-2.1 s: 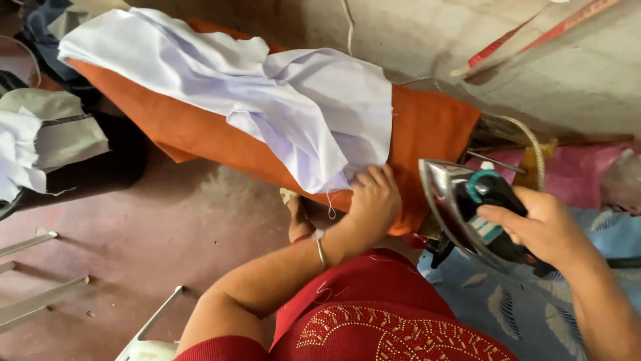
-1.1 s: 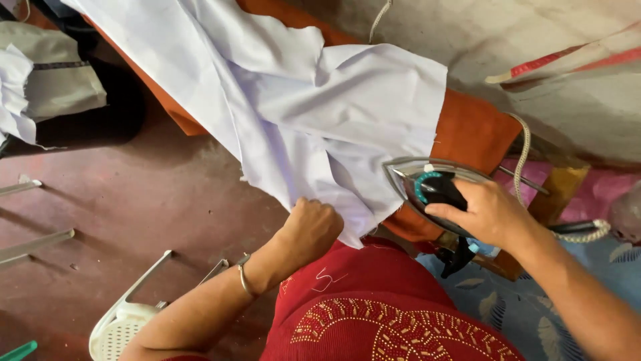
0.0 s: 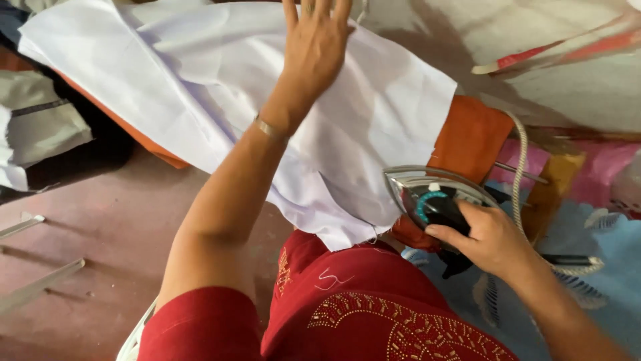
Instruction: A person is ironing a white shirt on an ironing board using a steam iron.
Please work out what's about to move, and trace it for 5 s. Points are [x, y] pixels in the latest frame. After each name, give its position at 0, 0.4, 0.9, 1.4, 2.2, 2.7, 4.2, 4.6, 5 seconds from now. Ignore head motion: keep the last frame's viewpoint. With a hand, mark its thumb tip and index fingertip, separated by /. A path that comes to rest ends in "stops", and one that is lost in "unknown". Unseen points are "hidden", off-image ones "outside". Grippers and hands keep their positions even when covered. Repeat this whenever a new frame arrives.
steam iron with black handle and teal dial: [443, 207] [416, 211] [395, 203] [388, 198] [511, 191] [407, 182] [377, 169] [438, 214] [475, 213]
white shirt: [265, 105] [276, 114] [285, 127] [279, 129] [287, 104] [280, 101] [269, 94] [277, 108] [271, 105]
left hand: [341, 34]/outside [302, 145]/[270, 104] [302, 143]/[267, 98] [298, 147]/[269, 105] [379, 153]/[342, 111] [338, 155]/[307, 119] [314, 137]/[301, 100] [310, 135]/[293, 97] [361, 152]/[345, 113]
right hand: [431, 229]/[451, 227] [413, 241]/[431, 230] [386, 221]/[402, 205] [376, 211]/[392, 195] [502, 201]/[524, 202] [393, 187]/[421, 185] [361, 178]/[390, 173] [429, 241]/[448, 228] [473, 234]/[498, 225]

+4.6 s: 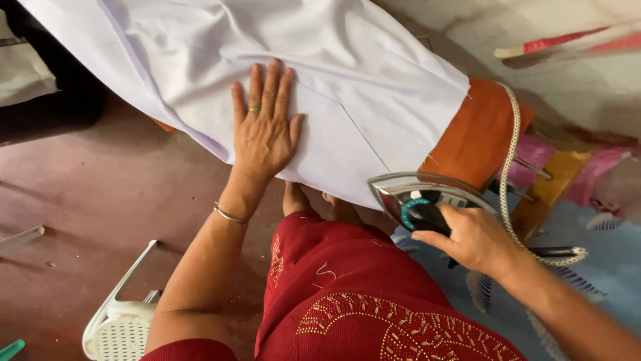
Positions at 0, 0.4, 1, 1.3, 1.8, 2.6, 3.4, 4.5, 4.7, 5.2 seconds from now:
steam iron with black handle and teal dial: [429, 209] [466, 210] [424, 178] [388, 156] [388, 157] [441, 174] [423, 144] [426, 136] [491, 162] [441, 176]
white shirt: [270, 80] [264, 75] [260, 78] [260, 78] [260, 78] [256, 50] [248, 52] [244, 59] [252, 55] [255, 52]
left hand: [304, 114]/[289, 70] [356, 137]/[343, 94] [342, 157]/[321, 111] [331, 149]/[301, 102] [330, 150]/[298, 102] [363, 144]/[355, 93] [318, 78]/[291, 27] [353, 86]/[328, 31] [376, 105]/[358, 53] [356, 124]/[346, 75]
right hand: [417, 235]/[437, 222] [462, 230]/[487, 223] [412, 193]/[437, 185] [375, 167]/[406, 158] [376, 166]/[408, 159] [430, 174]/[459, 177] [401, 138]/[430, 136] [407, 131]/[432, 128] [474, 150]/[494, 152] [441, 176]/[448, 162]

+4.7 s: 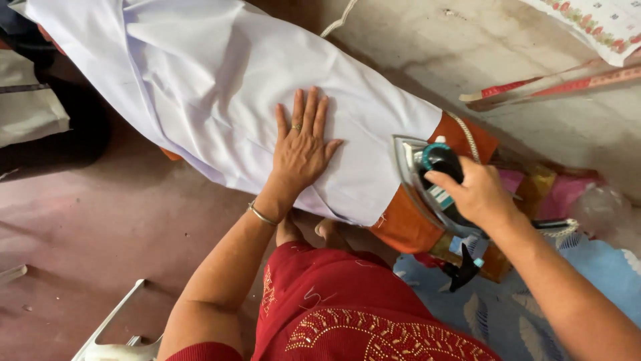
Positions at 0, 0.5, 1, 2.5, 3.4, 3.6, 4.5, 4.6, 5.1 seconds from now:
steam iron with black handle and teal dial: [441, 183] [399, 197] [403, 151] [353, 187] [351, 57] [353, 56] [351, 144] [323, 128] [342, 115]
white shirt: [235, 100] [239, 99] [233, 103] [233, 103] [233, 103] [233, 103] [233, 103] [233, 103] [213, 99]
left hand: [341, 139]/[324, 98] [324, 155]/[314, 115] [279, 106]/[256, 62] [282, 95]/[284, 51] [272, 95]/[269, 47] [269, 99]/[268, 55] [272, 77]/[267, 34] [266, 65]/[264, 26] [197, 36]/outside
right hand: [424, 173]/[444, 176] [397, 196]/[406, 185] [395, 127]/[415, 140] [345, 194]/[363, 191] outside/[357, 29] outside/[359, 22] [345, 142]/[364, 137] [314, 123]/[336, 119] [333, 101]/[349, 102]

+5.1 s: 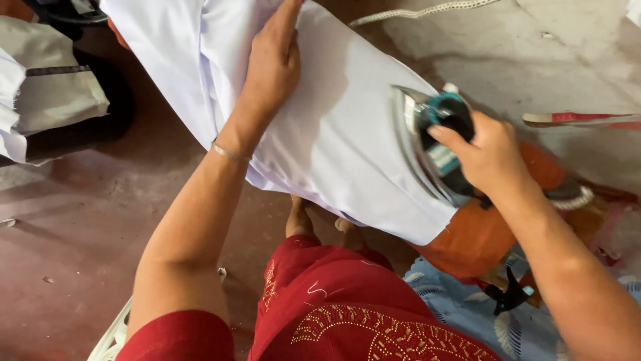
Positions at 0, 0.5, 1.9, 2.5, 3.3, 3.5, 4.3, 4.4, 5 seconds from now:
steam iron with black handle and teal dial: [439, 143] [538, 202] [582, 224] [453, 207] [414, 178] [394, 162] [390, 157] [388, 155] [478, 214]
white shirt: [285, 105] [308, 105] [309, 108] [321, 118] [320, 123] [320, 123] [320, 123] [320, 130] [391, 151]
left hand: [292, 46]/[309, 4] [384, 180]/[389, 127] [451, 138]/[468, 102] [354, 154]/[363, 121] [311, 127]/[302, 70] [311, 125]/[298, 67] [359, 128]/[370, 118] [361, 122]/[366, 124] [474, 195]/[473, 195]
right hand: [434, 130]/[445, 129] [541, 191]/[556, 211] [575, 217]/[589, 228] [448, 223]/[463, 211] [407, 181]/[414, 168] [387, 166]/[400, 158] [458, 219]/[457, 228] [450, 214]/[454, 229] [556, 246]/[554, 245]

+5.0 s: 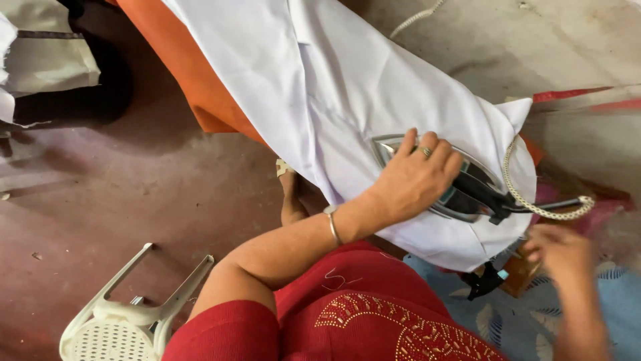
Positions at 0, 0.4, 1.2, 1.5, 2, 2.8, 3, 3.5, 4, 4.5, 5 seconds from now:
steam iron with black handle and teal dial: [449, 183] [444, 181] [436, 177] [433, 176] [396, 154] [408, 172] [365, 147] [377, 157] [304, 129] [383, 165] [382, 109]
white shirt: [366, 115] [362, 119] [335, 97] [324, 92] [299, 88] stops
left hand: [445, 163]/[445, 163] [333, 76]/[315, 47] [198, 104]/[193, 89] [290, 69]/[259, 23] [258, 53]/[223, 26] [254, 53]/[222, 28] [256, 53]/[223, 27] [250, 49]/[220, 22] [247, 49]/[226, 32] [233, 39]/[223, 66] [231, 31]/[213, 14]
right hand: [538, 235]/[537, 235] [461, 180]/[471, 171] [435, 174]/[453, 184] [435, 176]/[462, 189] [391, 159]/[403, 159] [408, 180]/[417, 175] [360, 152]/[375, 149] [370, 158]/[382, 164] [296, 120]/[321, 129] [377, 158]/[390, 165] [378, 83]/[403, 107]

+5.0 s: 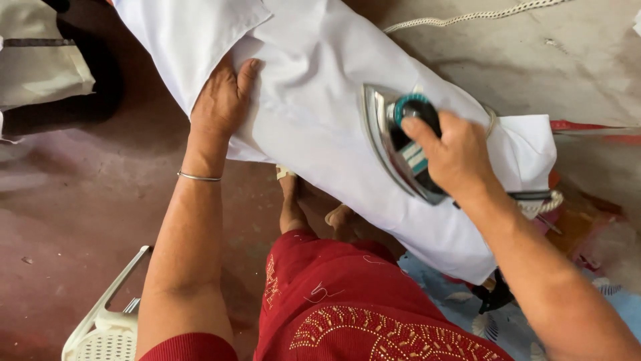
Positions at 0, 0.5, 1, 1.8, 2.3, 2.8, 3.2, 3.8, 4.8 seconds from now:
steam iron with black handle and teal dial: [409, 143] [445, 111] [553, 175] [474, 162] [515, 171] [395, 152] [427, 116] [341, 38] [357, 156]
white shirt: [325, 115] [325, 115] [332, 129] [315, 105] [310, 104] [316, 109] stops
left hand: [252, 60]/[227, 35] [243, 64]/[215, 37] [393, 181]/[394, 135] [343, 103]/[320, 49] [413, 257]/[438, 223] [280, 56]/[232, 13] [278, 49]/[230, 4] [254, 48]/[222, 6] [240, 44]/[219, 7]
right hand: [408, 120]/[428, 140] [448, 68]/[481, 103] [558, 140]/[571, 176] [488, 142]/[495, 168] [526, 152]/[535, 180] [394, 130]/[408, 142] [430, 76]/[446, 108] outside/[354, 15] [339, 165]/[367, 161]

